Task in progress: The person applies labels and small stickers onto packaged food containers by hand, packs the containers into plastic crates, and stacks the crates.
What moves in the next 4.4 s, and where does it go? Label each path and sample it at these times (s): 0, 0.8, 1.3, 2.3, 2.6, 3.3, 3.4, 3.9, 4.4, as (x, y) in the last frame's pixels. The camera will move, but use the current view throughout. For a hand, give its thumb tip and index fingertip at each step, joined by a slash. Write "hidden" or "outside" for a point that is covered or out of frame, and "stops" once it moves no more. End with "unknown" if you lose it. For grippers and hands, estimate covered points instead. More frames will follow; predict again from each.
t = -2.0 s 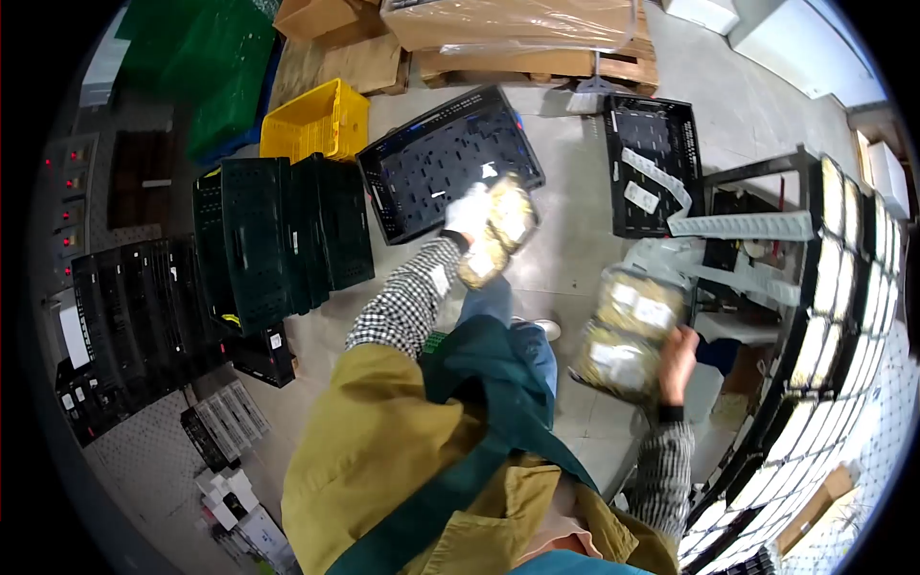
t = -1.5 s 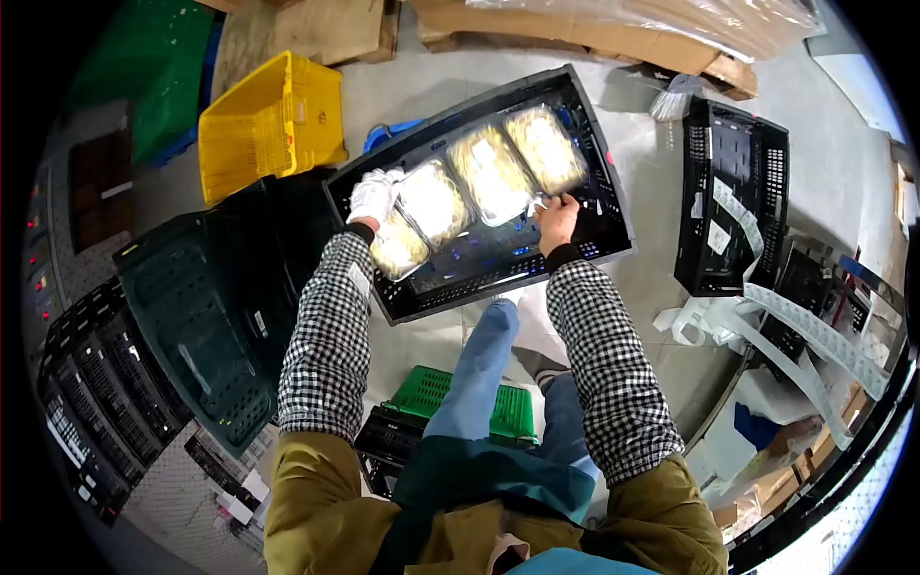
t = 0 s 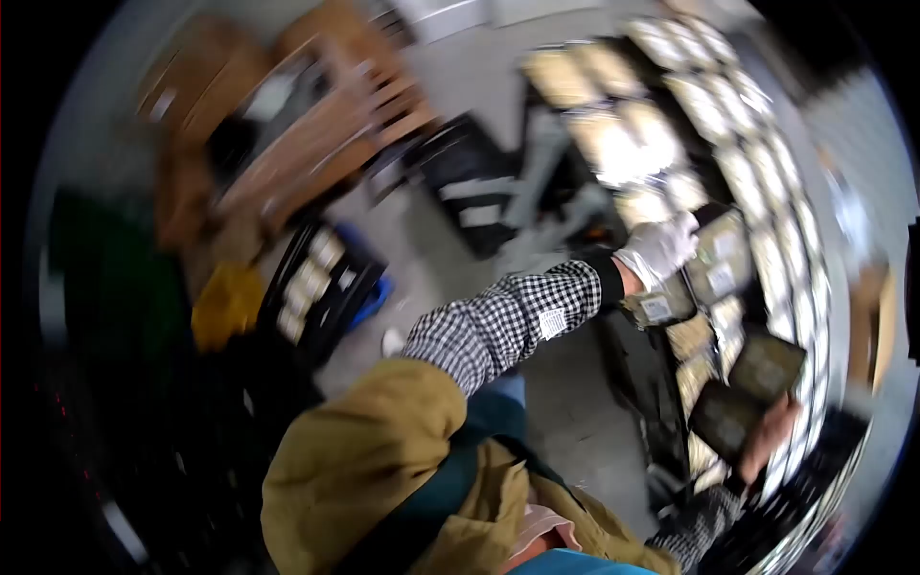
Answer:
pair of black bean sprout trays: (693, 273) (273, 313) (292, 312) stops
pair of black bean sprout trays: (746, 395) (298, 266) (317, 260) stops
black bean sprout tray: hidden hidden hidden (691, 41) (693, 43) (437, 50) (379, 149) (320, 373) (316, 427)
black bean sprout tray: hidden hidden hidden (655, 46) (648, 60) (427, 122) (394, 215) (358, 404) (345, 444)
black bean sprout tray: hidden hidden hidden (731, 103) (731, 103) (706, 131) (713, 117) (450, 117) hidden
black bean sprout tray: hidden hidden hidden (699, 110) (699, 110) (597, 132) (576, 137) (461, 179) (334, 296)
left hand: (690, 239)/(686, 227) (276, 319)/(274, 315) (311, 330)/(311, 329) (636, 16)/outside (663, 24)/(649, 21) (403, 76)/(390, 79) (361, 171)/(350, 177) (309, 391)/(309, 398) (312, 446)/(314, 453)
right hand: (785, 389)/(788, 388) (300, 280)/(292, 279) (332, 287)/(332, 286) (750, 140)/(747, 146) (745, 132)/(744, 147) (744, 136)/(747, 140) (746, 121)/(751, 120) (462, 109)/(471, 106) (312, 293)/(316, 280)

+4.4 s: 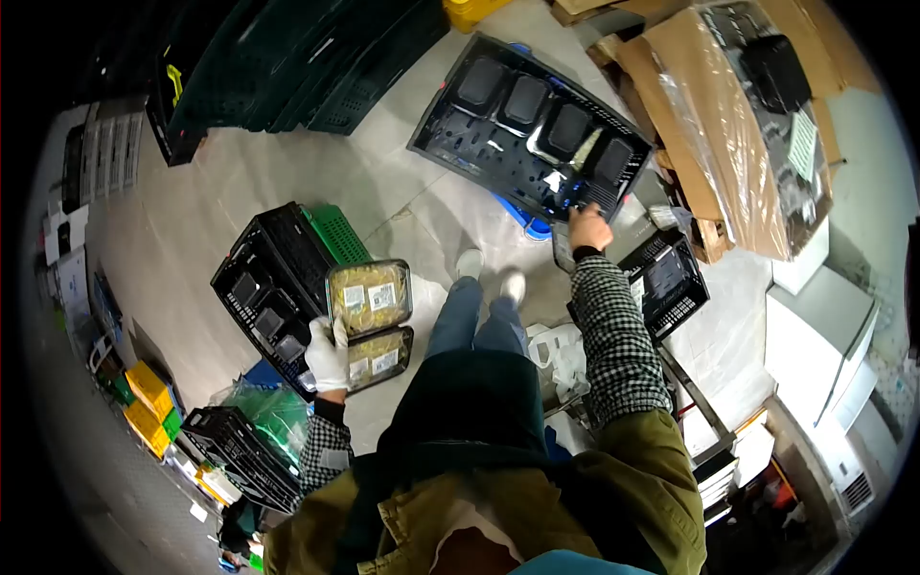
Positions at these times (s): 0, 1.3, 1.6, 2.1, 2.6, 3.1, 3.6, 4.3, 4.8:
pair of black bean sprout trays: (503, 92) (503, 92) (503, 92) hidden hidden hidden hidden (504, 93) (395, 166)
pair of black bean sprout trays: (591, 145) (591, 145) (591, 145) hidden hidden hidden hidden (593, 147) (532, 134)
black bean sprout tray: (369, 296) (406, 305) (394, 303) (280, 348) (267, 272) (274, 262) stops
black bean sprout tray: (374, 358) (424, 353) (417, 353) (330, 396) (293, 392) (308, 345) (304, 334) hidden hidden
black bean sprout tray: hidden (489, 145) (489, 145) hidden hidden hidden hidden (490, 146) (422, 221)
black bean sprout tray: (569, 244) (567, 206) (547, 192) hidden hidden hidden hidden (547, 196) (520, 208)
black plastic crate: (529, 132) (529, 132) (529, 132) (529, 132) (529, 132) (529, 132) (529, 132) (525, 137) (453, 182)
left hand: (341, 321)/(329, 324) (395, 341)/(386, 343) (395, 337)/(385, 341) (311, 394)/(302, 391) (289, 402)/(282, 403) (319, 360)/(310, 357) (313, 359)/(299, 357) (426, 111)/(420, 99) (353, 241)/(346, 235)
right hand: (576, 209)/(594, 216) (559, 200)/(569, 175) (536, 208)/(541, 199) (285, 341)/(265, 329) (287, 304)/(284, 296) (284, 308)/(287, 306) (366, 250)/(371, 247) (627, 201)/(630, 208) (604, 154)/(610, 163)

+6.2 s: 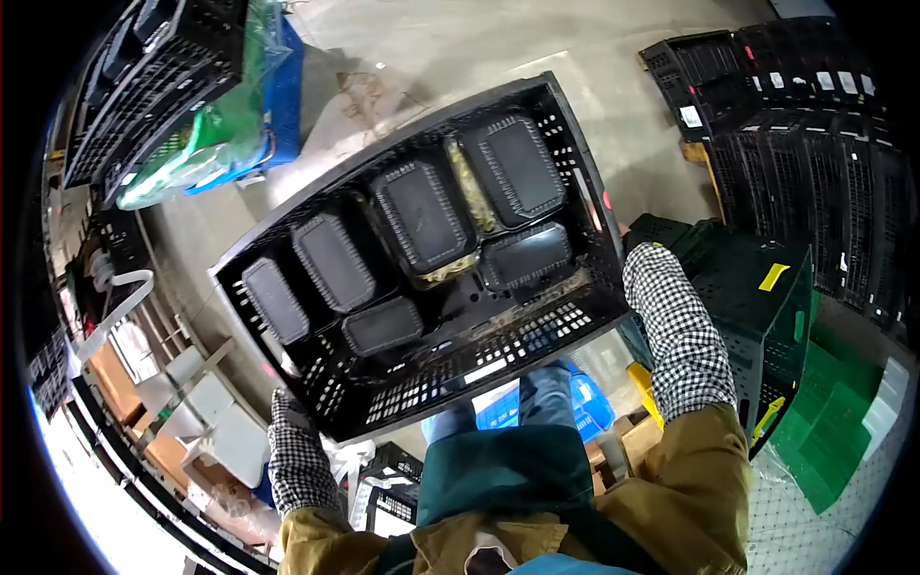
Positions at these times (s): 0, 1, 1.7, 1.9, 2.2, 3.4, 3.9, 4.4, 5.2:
pair of black bean sprout trays: (469, 191) (566, 99) (822, 159) (849, 113) (882, 168) (775, 131) (804, 137) (795, 137) (792, 125)
pair of black bean sprout trays: (305, 280) (235, 279) outside outside outside (766, 71) (819, 97) (810, 98) (808, 92)
black bean sprout tray: (526, 256) (638, 233) (694, 235) (734, 192) (764, 183) (692, 73) (729, 63) (768, 43) (768, 45)
black bean sprout tray: (382, 326) (406, 381) (449, 132) outside outside (728, 24) (781, 49) hidden hidden
black plastic crate: (424, 259) (530, 215) (620, 96) (690, 12) (773, 32) (745, 57) (772, 96) (756, 89) (757, 87)
black plastic crate: (460, 367) hidden hidden hidden hidden hidden (684, 132) (679, 120) (683, 110)
left hand: (279, 340)/(298, 332) (261, 334)/(292, 318) outside unknown

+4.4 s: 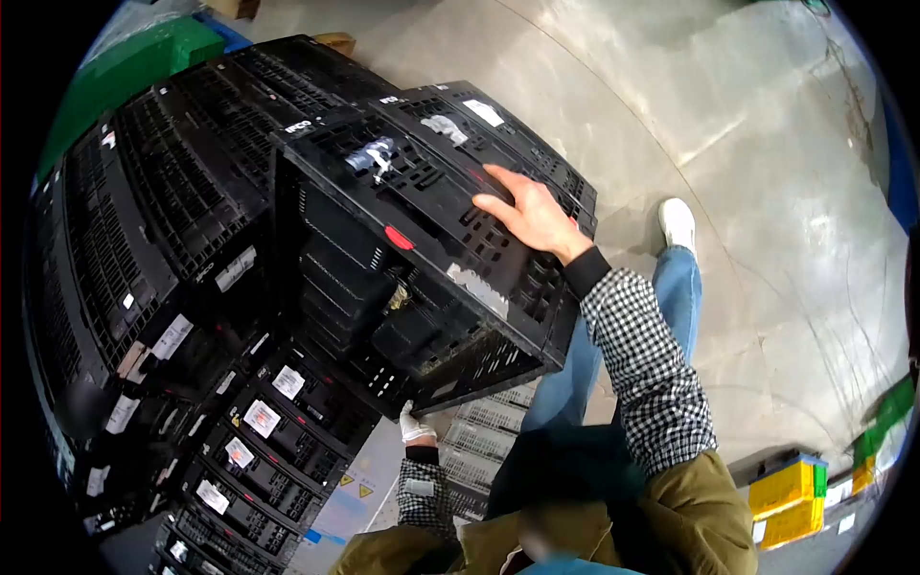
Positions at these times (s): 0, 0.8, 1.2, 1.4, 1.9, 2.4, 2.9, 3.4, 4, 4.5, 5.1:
pair of black bean sprout trays: (339, 247) (352, 261) (352, 265) (347, 267) (348, 269) (342, 261) (311, 308) hidden hidden hidden hidden
black plastic crate: (417, 266) (383, 266) (396, 262) (398, 261) (396, 258) (407, 255) (378, 255) stops
black plastic crate: (467, 158) (455, 173) (463, 163) (468, 162) (463, 162) (474, 153) (465, 174) (456, 195) stops
left hand: (406, 399)/(407, 395) (397, 393)/(397, 393) (401, 393)/(406, 390) (403, 395)/(409, 391) (402, 390)/(409, 385) (405, 385)/(414, 374) (412, 390)/(434, 387) (735, 317)/(726, 290) unknown
right hand: (480, 202)/(492, 169) (522, 231)/(516, 201) (523, 300)/(525, 242) (502, 364)/(514, 303) (515, 363)/(526, 303) (567, 256)/(577, 236) (508, 361)/(532, 311) (880, 430)/(878, 412) unknown

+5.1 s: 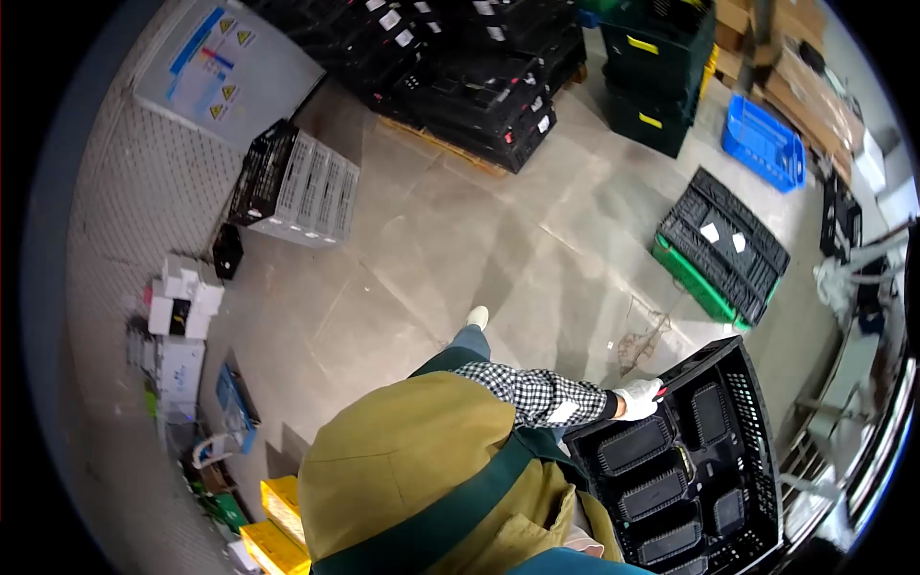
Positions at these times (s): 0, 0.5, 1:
black plastic crate: (678, 467) (569, 257) (473, 104)
left hand: (654, 397)/(654, 387) (437, 159)/(439, 156) (378, 70)/(380, 72)
right hand: (710, 526)/(710, 537) (665, 383)/(680, 407) (541, 91)/(553, 108)

